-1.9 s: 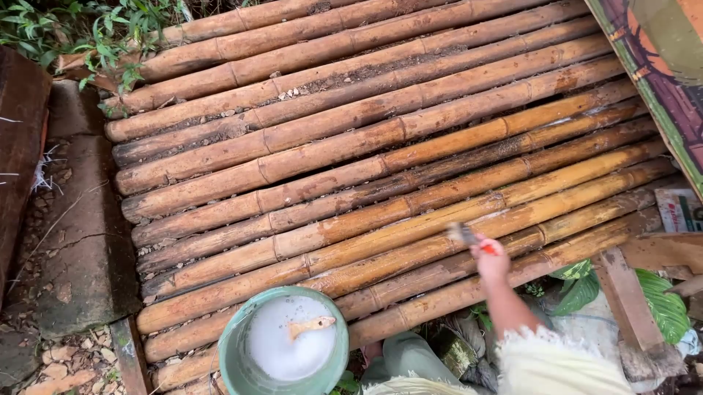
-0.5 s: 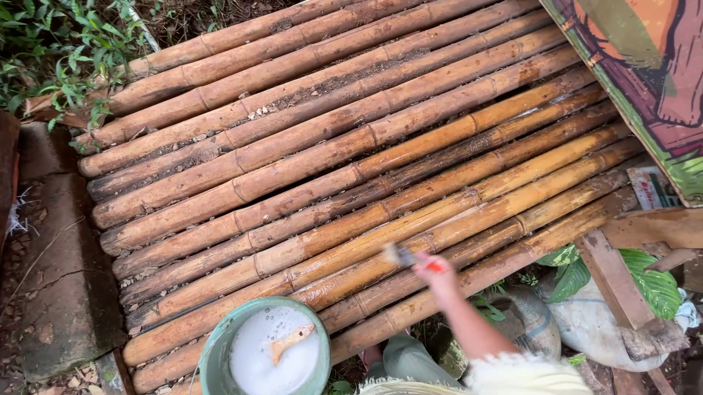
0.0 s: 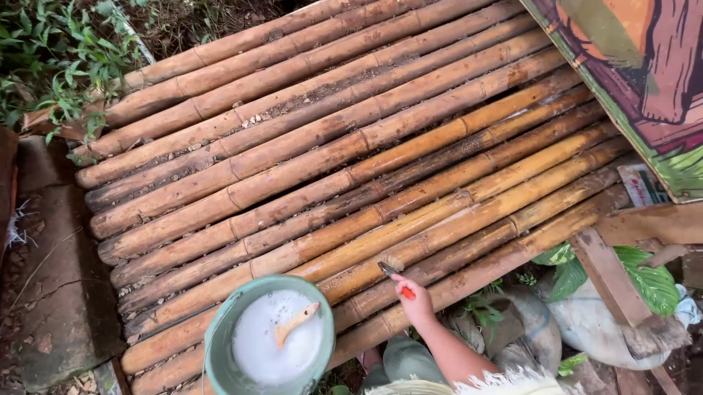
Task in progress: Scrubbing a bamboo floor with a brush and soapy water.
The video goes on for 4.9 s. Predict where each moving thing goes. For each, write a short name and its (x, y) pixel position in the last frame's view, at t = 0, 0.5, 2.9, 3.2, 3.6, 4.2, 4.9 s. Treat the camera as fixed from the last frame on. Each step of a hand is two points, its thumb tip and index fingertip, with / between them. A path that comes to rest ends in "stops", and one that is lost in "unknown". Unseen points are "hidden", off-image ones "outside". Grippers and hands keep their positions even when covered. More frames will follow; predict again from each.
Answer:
green plastic bucket: hidden (320, 292) (326, 288) (344, 277) (336, 281) (331, 285) (331, 287)
paintbrush with orange-tipped handle: (395, 279) (489, 210) (442, 285) (487, 250) (472, 262) (492, 251) (467, 259)
right hand: (400, 292)/(400, 295) (494, 225)/(498, 222) (443, 303)/(447, 310) (490, 269)/(480, 264) (475, 279)/(475, 283) (501, 267)/(493, 265) (469, 276)/(457, 272)

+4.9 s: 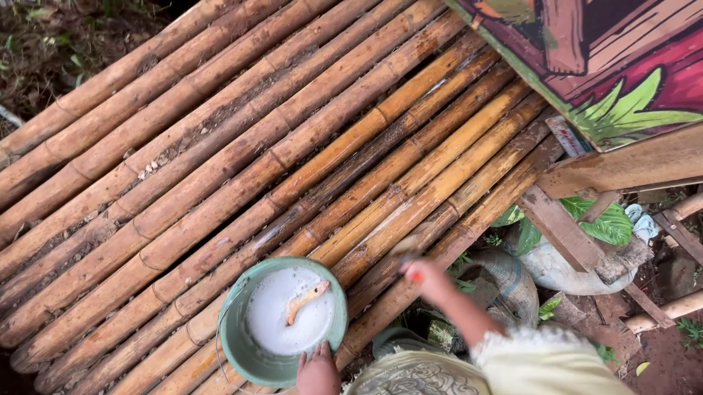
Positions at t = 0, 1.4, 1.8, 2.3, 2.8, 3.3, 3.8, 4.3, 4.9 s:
green plastic bucket: (283, 321) (288, 316) (291, 311) (290, 313) (290, 315) (291, 320) (297, 316) (295, 319) (294, 303)
paintbrush with orange-tipped handle: (409, 263) (323, 321) (403, 276) (391, 300) (363, 328) (366, 334) (397, 282) (357, 293) (356, 278)
left hand: (331, 358)/(325, 341) (276, 372)/(288, 378) (279, 365)/(289, 374) (279, 365)/(276, 375) (282, 368)/(303, 381) (281, 372)/(299, 384) (285, 371)/(296, 376) (290, 368)/(295, 374) (286, 347)/(281, 351)
right hand: (413, 281)/(402, 280) (339, 327)/(333, 322) (422, 288)/(429, 285) (399, 308)/(397, 306) (364, 337)/(364, 340) (370, 343)/(371, 348) (395, 299)/(393, 299) (349, 299)/(348, 279) (351, 283)/(347, 262)

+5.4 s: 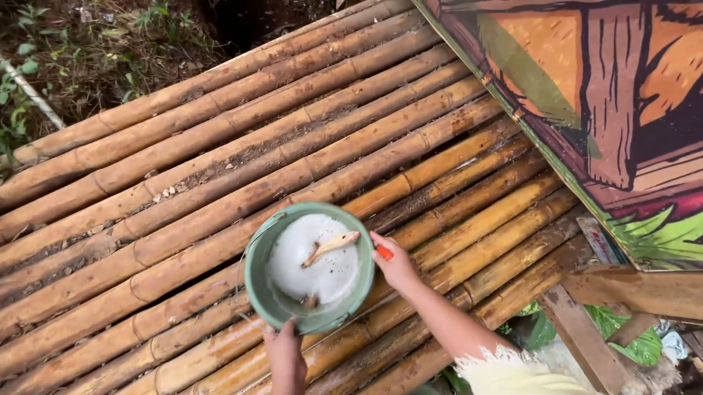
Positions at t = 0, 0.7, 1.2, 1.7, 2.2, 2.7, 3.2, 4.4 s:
green plastic bucket: (310, 268) (342, 245) (338, 256) (337, 259) (344, 257) stops
paintbrush with orange-tipped handle: (380, 249) (415, 211) (366, 243) (402, 226) (382, 170) (378, 169) (364, 175) (376, 180)
left hand: (292, 319)/(282, 319) (375, 311)/(353, 273) (366, 300)/(362, 297) (370, 310)/(360, 303) (373, 305)/(365, 300) (373, 295)/(368, 295) (376, 293)/(372, 295) (373, 296)/(382, 274)
right hand: (372, 254)/(369, 232) (411, 240)/(409, 232) (376, 252)/(363, 248) (417, 231)/(412, 224) (392, 177)/(390, 168) (392, 175)/(398, 172) (382, 181)/(385, 174) (368, 197)/(382, 198)

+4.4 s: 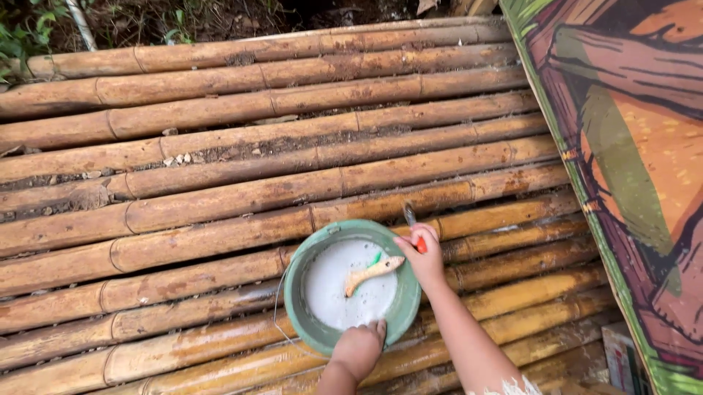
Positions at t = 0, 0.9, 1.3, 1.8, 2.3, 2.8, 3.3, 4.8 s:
green plastic bucket: (351, 287) (339, 188) (335, 190) stops
paintbrush with orange-tipped handle: (414, 225) (422, 146) (348, 204) (480, 190) (437, 208) (405, 252) (422, 205) (433, 219)
left hand: (366, 343)/(382, 320) (350, 256)/(340, 247) (350, 259)/(337, 249) (349, 263)/(338, 252) stops
right hand: (399, 240)/(414, 248) (410, 168)/(411, 167) (358, 215)/(352, 208) (501, 208)/(510, 205) (447, 222)/(454, 221) (400, 254)/(404, 259) (423, 228)/(426, 234) (432, 244)/(436, 249)

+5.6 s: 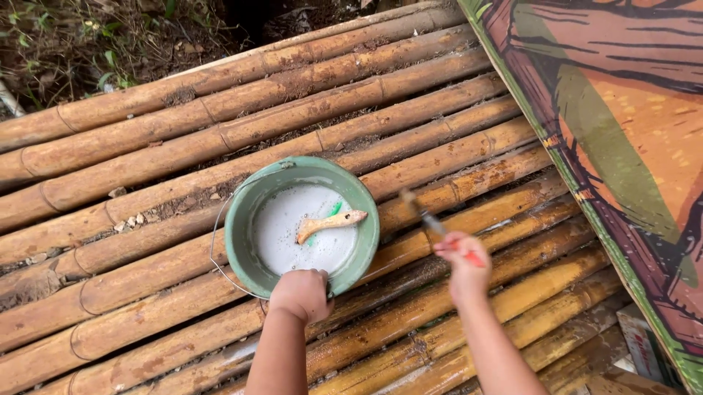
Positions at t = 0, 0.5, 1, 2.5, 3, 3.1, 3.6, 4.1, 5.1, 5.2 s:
paintbrush with orange-tipped handle: (436, 227) (305, 212) (468, 207) (448, 227) (471, 217) (462, 222) (486, 227) (439, 218) (464, 210) (433, 226)
right hand: (446, 253)/(465, 257) (313, 224)/(302, 216) (488, 219)/(490, 213) (455, 252)/(451, 249) (485, 233)/(487, 238) (463, 244)/(458, 243) (486, 248)/(483, 254) (455, 216)/(457, 216) (475, 215)/(475, 216) (446, 232)/(451, 227)

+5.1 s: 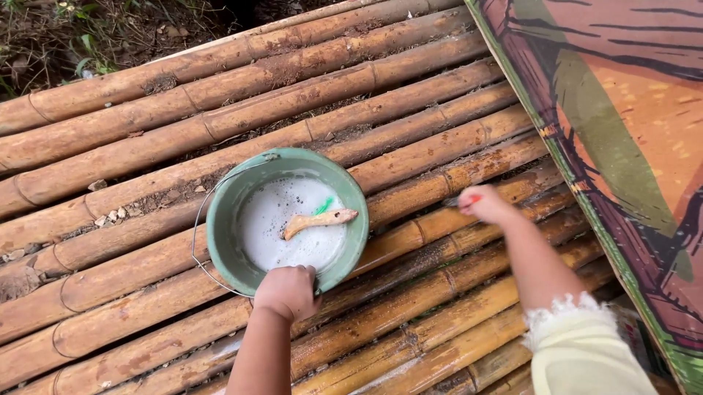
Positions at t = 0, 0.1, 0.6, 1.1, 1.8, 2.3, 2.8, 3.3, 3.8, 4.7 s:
paintbrush with orange-tipped handle: (458, 202) (427, 219) (399, 231) (394, 238) (504, 193) (467, 205) (330, 217) (388, 212) (473, 208) (496, 197)
right hand: (469, 207)/(469, 208) (440, 226)/(445, 221) (409, 229)/(402, 236) (395, 240)/(395, 249) (512, 200)/(507, 212) (470, 214)/(478, 219) (338, 241)/(332, 234) (414, 226)/(411, 210) (468, 217)/(461, 215) (494, 208)/(496, 200)

